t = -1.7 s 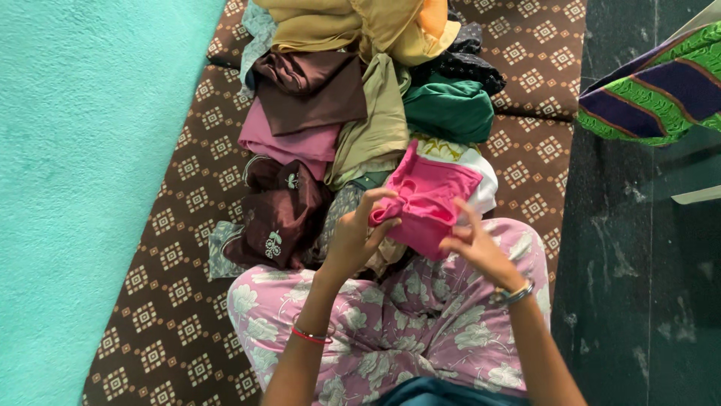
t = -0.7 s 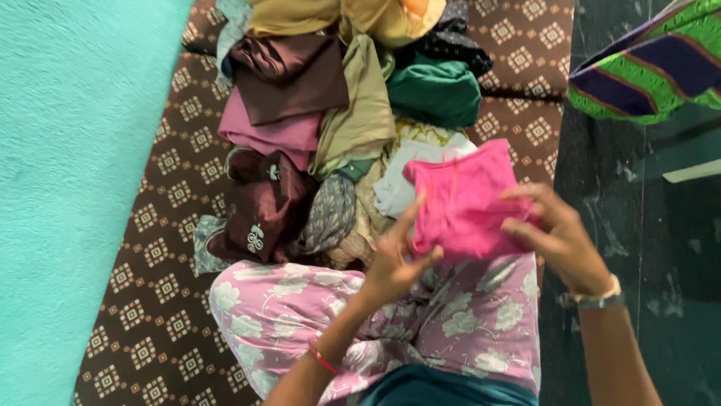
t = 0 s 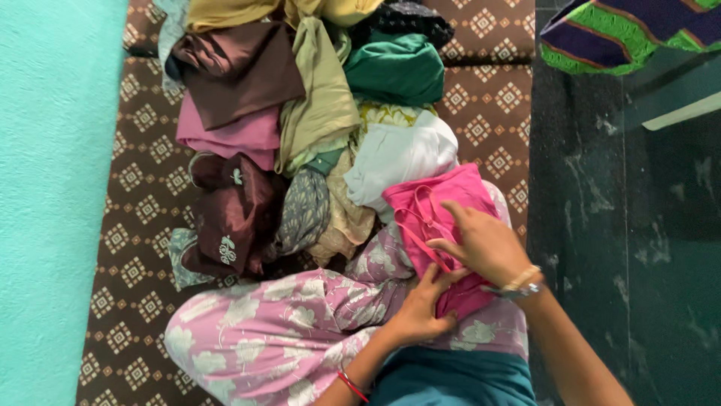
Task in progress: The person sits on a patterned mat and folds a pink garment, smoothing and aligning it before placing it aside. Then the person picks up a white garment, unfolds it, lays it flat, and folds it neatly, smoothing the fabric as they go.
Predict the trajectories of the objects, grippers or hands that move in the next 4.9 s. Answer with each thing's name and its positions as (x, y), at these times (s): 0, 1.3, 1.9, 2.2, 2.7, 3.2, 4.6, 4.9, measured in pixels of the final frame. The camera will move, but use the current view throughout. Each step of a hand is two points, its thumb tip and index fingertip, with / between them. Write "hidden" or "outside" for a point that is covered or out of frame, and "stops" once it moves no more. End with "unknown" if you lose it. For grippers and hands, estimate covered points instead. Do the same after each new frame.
bright pink garment: (445, 226) (442, 244) (361, 203) (357, 162) (365, 189) (370, 200) (367, 171) (366, 168)
left hand: (453, 317)/(463, 270) (428, 275)/(380, 237) (346, 229)/(319, 167) (339, 214)/(306, 163) (372, 245)/(338, 208) (355, 266)/(349, 221) (333, 177)/(321, 164) (332, 183)/(322, 181)
right hand: (431, 243)/(444, 198) (478, 273)/(498, 219) (409, 199)/(410, 158) (401, 184)/(399, 159) (369, 212)/(357, 190) (377, 189)/(361, 162) (388, 134)/(389, 116) (399, 118)/(399, 108)

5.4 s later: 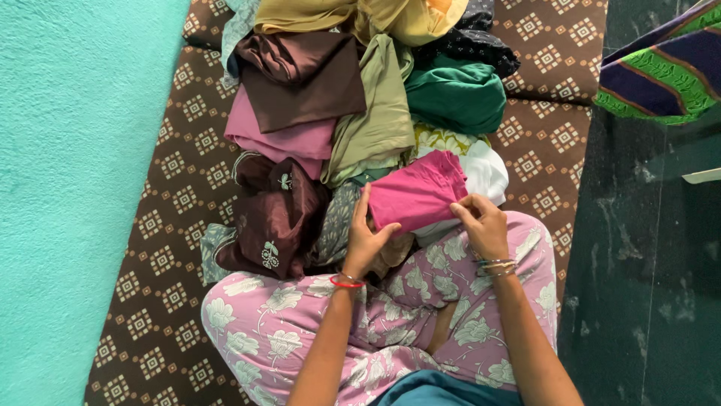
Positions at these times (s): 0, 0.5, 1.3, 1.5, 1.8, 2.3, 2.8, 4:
left hand: (399, 226)/(367, 182) (404, 233)/(389, 206) (416, 222)/(389, 187) (417, 234)/(394, 188) (419, 238)/(394, 189) (405, 219)/(392, 188) (407, 229)/(395, 194) (413, 226)/(359, 195)
right hand: (453, 205)/(457, 207) (442, 225)/(456, 208) (394, 235)/(396, 202) (396, 213)/(403, 176) (415, 182)/(432, 150) (389, 214)/(397, 178) (430, 229)/(428, 184) (454, 192)/(472, 176)

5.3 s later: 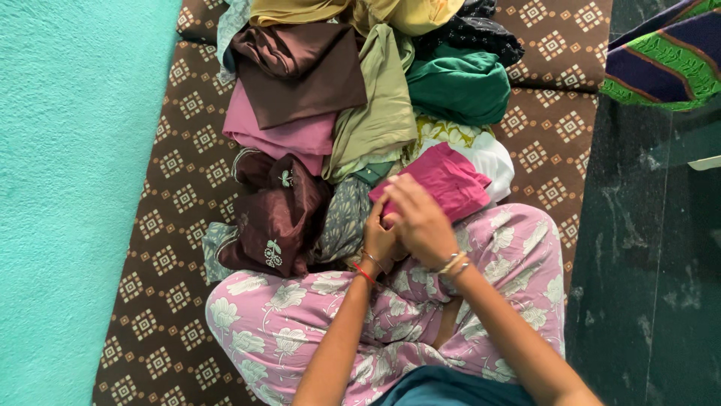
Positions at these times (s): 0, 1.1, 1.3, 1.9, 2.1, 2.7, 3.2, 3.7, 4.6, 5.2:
bright pink garment: (437, 186) (432, 189) (433, 188) (417, 195) (424, 202) (425, 182) (426, 193) (423, 199) (418, 200) (261, 234)
left hand: (405, 219)/(390, 193) (400, 213)/(391, 192) (405, 222)/(383, 185) (399, 216)/(359, 187) (396, 213)/(385, 190) (385, 204)/(400, 194) (384, 211)/(387, 202) (410, 216)/(404, 191) (400, 215)/(393, 186) (252, 257)/(234, 218)
right hand: (392, 215)/(394, 188) (373, 221)/(379, 185) (390, 201)/(399, 165) (429, 165)/(439, 136) (432, 181)/(438, 131) (471, 172)/(464, 163) (457, 225)/(453, 196) (427, 185)/(439, 157) (404, 240)/(410, 197) (319, 209)/(311, 186)

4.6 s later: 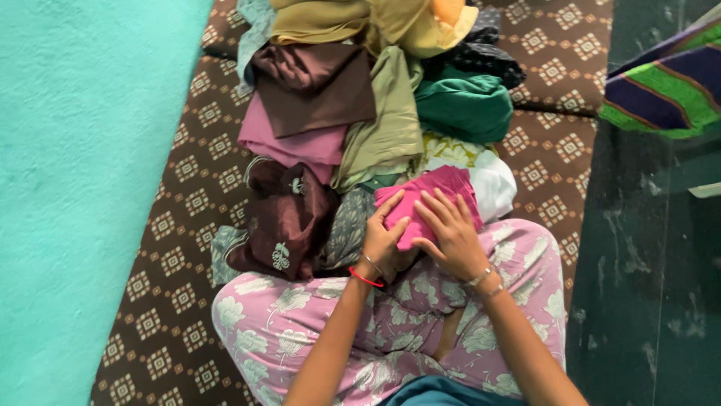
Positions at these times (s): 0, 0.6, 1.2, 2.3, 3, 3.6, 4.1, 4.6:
bright pink garment: (426, 203) (251, 233) (197, 156) (208, 169) stops
white leggings: (489, 187) (489, 187) (489, 187) (450, 197) (444, 216) (418, 209) (421, 198) (419, 202)
left hand: (408, 219)/(402, 193) (270, 246)/(256, 209) (208, 183)/(196, 167) (437, 256)/(435, 236) (417, 241)/(421, 225) (371, 229)/(380, 220) (378, 228)/(370, 204) (348, 214)/(345, 198)
right hand: (412, 241)/(418, 201) (332, 207)/(326, 187) (247, 150)/(245, 127) (446, 199)/(468, 160) (408, 298)/(408, 274) (468, 197)/(466, 177) (399, 237)/(386, 205) (490, 170)/(510, 156)

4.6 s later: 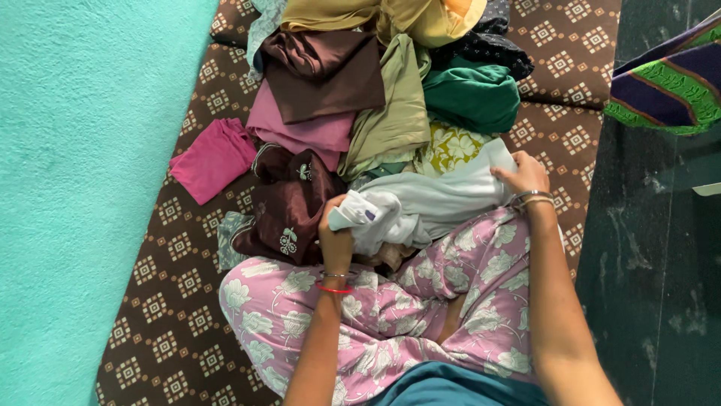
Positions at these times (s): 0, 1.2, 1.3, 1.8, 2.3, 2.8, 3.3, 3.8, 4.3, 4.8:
white leggings: (422, 201) (402, 194) (409, 191) (415, 161) (420, 169) (458, 290) (425, 182) (402, 227) stops
left hand: (351, 210)/(349, 194) (396, 182)/(390, 181) (367, 168)/(367, 169) (280, 162)/(304, 158) (365, 207)/(329, 144) (329, 243)/(307, 171) (350, 153)/(320, 108) (394, 186)/(379, 155) (401, 183)/(390, 153) (412, 176)/(400, 147)
right hand: (493, 169)/(513, 155) (442, 190)/(441, 172) (486, 168)/(485, 153) (598, 102)/(578, 92) (600, 131)/(589, 113) (558, 181)/(556, 151) (496, 128)/(499, 87) (408, 189)/(406, 160) (403, 187)/(405, 164) (407, 211)/(416, 180)

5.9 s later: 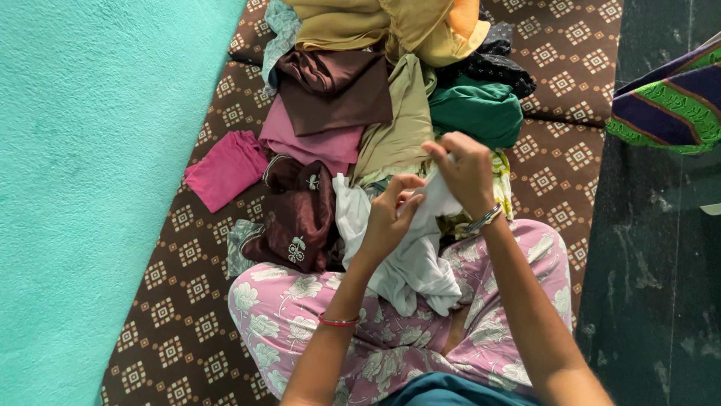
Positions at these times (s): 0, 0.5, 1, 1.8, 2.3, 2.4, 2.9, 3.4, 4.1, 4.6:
white leggings: (415, 248) (417, 233) (426, 228) (436, 215) (425, 208) (431, 214) (427, 212) (426, 225) (423, 228) (433, 196)
left hand: (422, 197)/(419, 184) (394, 221)/(395, 212) (423, 226)/(413, 224) (432, 227)/(423, 224) (387, 229)/(383, 230) (389, 244)/(383, 244) (408, 211)/(412, 204) (429, 198)/(427, 178) (428, 211)/(420, 187) (396, 220)/(398, 218)
right hand: (424, 144)/(443, 153) (453, 109)/(479, 128) (462, 104)/(484, 123) (496, 89)/(512, 117) (566, 73)/(568, 107) (580, 71)/(576, 109) (559, 94)/(565, 128) (462, 189)/(455, 156) (454, 176)/(459, 170) (509, 123)/(516, 126)

